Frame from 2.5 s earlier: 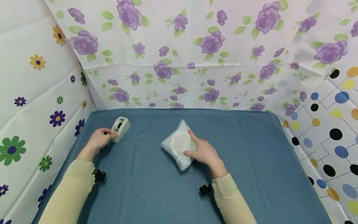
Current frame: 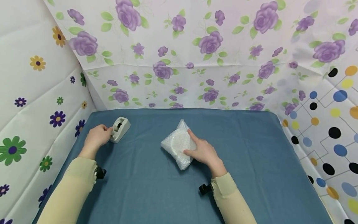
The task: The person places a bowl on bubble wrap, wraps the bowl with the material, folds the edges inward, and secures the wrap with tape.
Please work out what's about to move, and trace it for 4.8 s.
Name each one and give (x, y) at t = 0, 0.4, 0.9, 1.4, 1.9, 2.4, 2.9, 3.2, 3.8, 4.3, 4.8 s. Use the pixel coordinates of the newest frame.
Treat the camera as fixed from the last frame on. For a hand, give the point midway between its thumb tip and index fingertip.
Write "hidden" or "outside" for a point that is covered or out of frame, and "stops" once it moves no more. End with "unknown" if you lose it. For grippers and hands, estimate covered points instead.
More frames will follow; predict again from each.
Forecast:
white tape dispenser: (120, 128) (120, 128) (123, 128) (126, 132) (128, 131) (125, 126) stops
left hand: (111, 130) (110, 130) (111, 132) (112, 129) (110, 130) (119, 133) (116, 140) (118, 139) (118, 143) (119, 148) (118, 152)

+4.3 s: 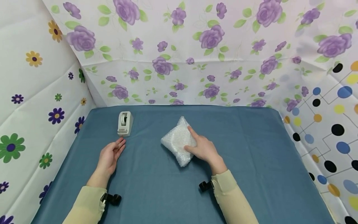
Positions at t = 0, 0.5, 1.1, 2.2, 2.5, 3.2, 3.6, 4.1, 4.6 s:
strip of clear tape: (121, 138) (120, 140) (120, 141) (118, 140) (117, 141) (119, 140) (138, 137) (175, 136) (185, 136)
left hand: (119, 145) (118, 149) (118, 149) (116, 149) (119, 147) (116, 143) (134, 139) (168, 137) (180, 136)

